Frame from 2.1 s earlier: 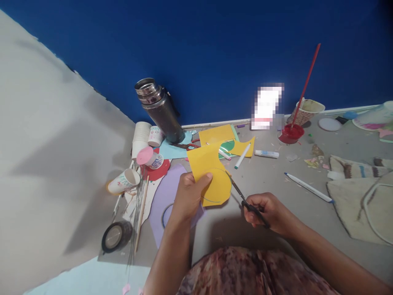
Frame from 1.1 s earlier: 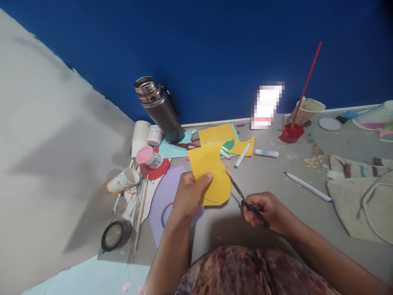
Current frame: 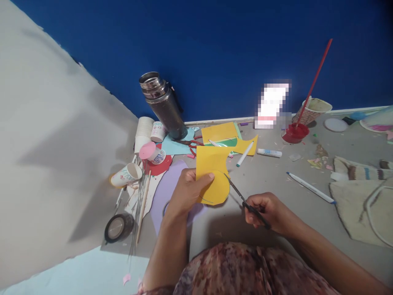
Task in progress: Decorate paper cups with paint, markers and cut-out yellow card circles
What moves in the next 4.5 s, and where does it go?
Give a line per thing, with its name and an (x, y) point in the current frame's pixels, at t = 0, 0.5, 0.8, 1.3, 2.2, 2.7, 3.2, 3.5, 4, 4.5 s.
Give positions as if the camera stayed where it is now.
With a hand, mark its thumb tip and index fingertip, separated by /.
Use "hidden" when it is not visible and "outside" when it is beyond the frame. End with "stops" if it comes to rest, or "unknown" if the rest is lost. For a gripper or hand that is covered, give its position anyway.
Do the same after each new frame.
yellow card with traced circle: (212, 176) (214, 178) (214, 179) (215, 181) (216, 185) (216, 187) (217, 189) (222, 174) (234, 159) (234, 160)
black-handled scissors: (246, 202) (246, 204) (246, 205) (246, 206) (246, 207) (248, 208) (248, 209) (253, 197) (254, 192) (253, 191)
left hand: (217, 175)/(219, 176) (218, 177)/(220, 180) (219, 179)/(221, 183) (219, 181)/(221, 183) (221, 186)/(221, 189) (220, 189)/(221, 193) (221, 190)/(220, 197) (198, 163)/(212, 173) (238, 171)/(231, 168) (233, 166)/(229, 160)
right hand: (238, 220)/(252, 222) (239, 222)/(252, 224) (239, 222)/(252, 224) (239, 225)/(253, 225) (244, 225)/(255, 226) (254, 222)/(261, 224) (252, 222)/(261, 225) (246, 210)/(258, 218) (245, 205)/(256, 212) (245, 203)/(255, 212)

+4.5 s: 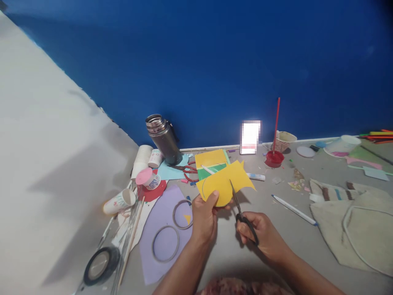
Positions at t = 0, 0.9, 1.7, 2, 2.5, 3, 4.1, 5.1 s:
yellow card with traced circle: (222, 184) (222, 185) (219, 187) (218, 187) (218, 189) (216, 189) (212, 192) (213, 196)
left hand: (220, 189)/(219, 183) (221, 190)/(219, 186) (215, 191)/(216, 189) (214, 190)/(216, 189) (216, 193)/(217, 193) (214, 193)/(216, 193) (212, 192)/(213, 192) (220, 196)/(218, 199)

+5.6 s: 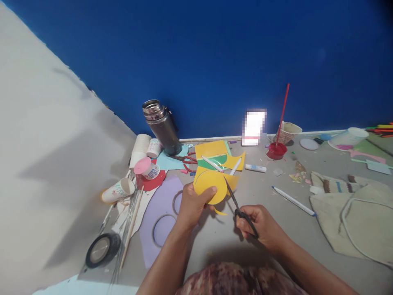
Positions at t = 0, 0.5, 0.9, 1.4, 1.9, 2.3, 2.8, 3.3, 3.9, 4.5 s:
yellow card with traced circle: (211, 187) (212, 188) (211, 188) (210, 189) (209, 191) (209, 194) (210, 196) (209, 197) (206, 193) (210, 196)
left hand: (218, 187)/(216, 188) (219, 188)/(217, 188) (218, 189)/(215, 189) (217, 192)/(215, 190) (217, 194)/(216, 193) (219, 197)/(216, 195) (218, 200)/(216, 196) (217, 201)/(213, 198) (214, 199)/(214, 193) (220, 201)/(220, 199)
right hand: (230, 222)/(243, 230) (230, 221)/(243, 231) (230, 222)/(243, 231) (231, 226)/(243, 232) (232, 228)/(244, 234) (231, 230)/(243, 236) stops

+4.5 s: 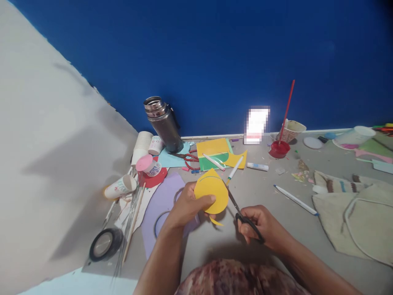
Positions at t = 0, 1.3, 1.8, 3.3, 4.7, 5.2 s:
left hand: (221, 198)/(221, 197) (221, 200)/(222, 196) (220, 199)/(221, 195) (218, 199)/(218, 193) (217, 205)/(219, 203) (214, 204)/(217, 201)

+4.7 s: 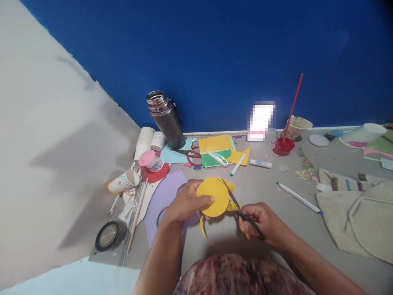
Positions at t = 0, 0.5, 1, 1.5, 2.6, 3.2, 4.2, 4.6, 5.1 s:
yellow card with traced circle: (213, 197) (212, 196) (209, 194) (212, 197) (211, 198) (210, 201) (230, 197) (217, 206) (221, 203)
black-handled scissors: (240, 211) (240, 211) (240, 212) (239, 212) (239, 213) (240, 214) (254, 191) (247, 221) (250, 228)
left hand: (219, 200)/(221, 199) (216, 200)/(219, 196) (213, 195)/(217, 192) (216, 200)/(219, 198) (215, 198)/(217, 197) (214, 200)/(213, 202) (232, 194)/(230, 189) (223, 200)/(215, 192) (226, 197)/(217, 190)
right hand: (234, 229)/(246, 232) (236, 228)/(246, 232) (234, 228)/(246, 232) (235, 229)/(246, 232) (236, 231)/(246, 234) (237, 232)/(247, 234) (236, 201)/(239, 202) (247, 235)/(242, 243) (245, 250)/(248, 251)

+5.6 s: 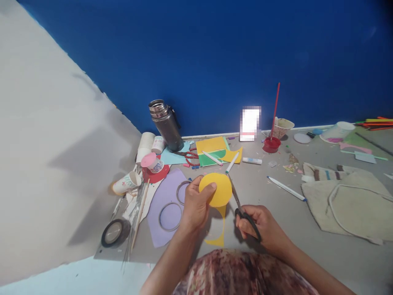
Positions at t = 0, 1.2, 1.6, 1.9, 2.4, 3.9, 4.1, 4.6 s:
yellow card with traced circle: (216, 189) (212, 191) (212, 193) (210, 194) (212, 195) (214, 191) (216, 190) (215, 200)
left hand: (220, 183)/(214, 180) (216, 184)/(209, 184) (216, 187)/(206, 190) (214, 189)/(204, 190) (218, 189)/(207, 191) (216, 184)/(211, 182) (219, 183)/(214, 179) (220, 194)/(209, 195)
right hand: (232, 223)/(241, 230) (233, 228)/(246, 235) (233, 230)/(246, 235) (234, 232)/(246, 238) (234, 232)/(245, 237) (234, 227)/(243, 237) (237, 223)/(244, 233) (243, 234)/(249, 238)

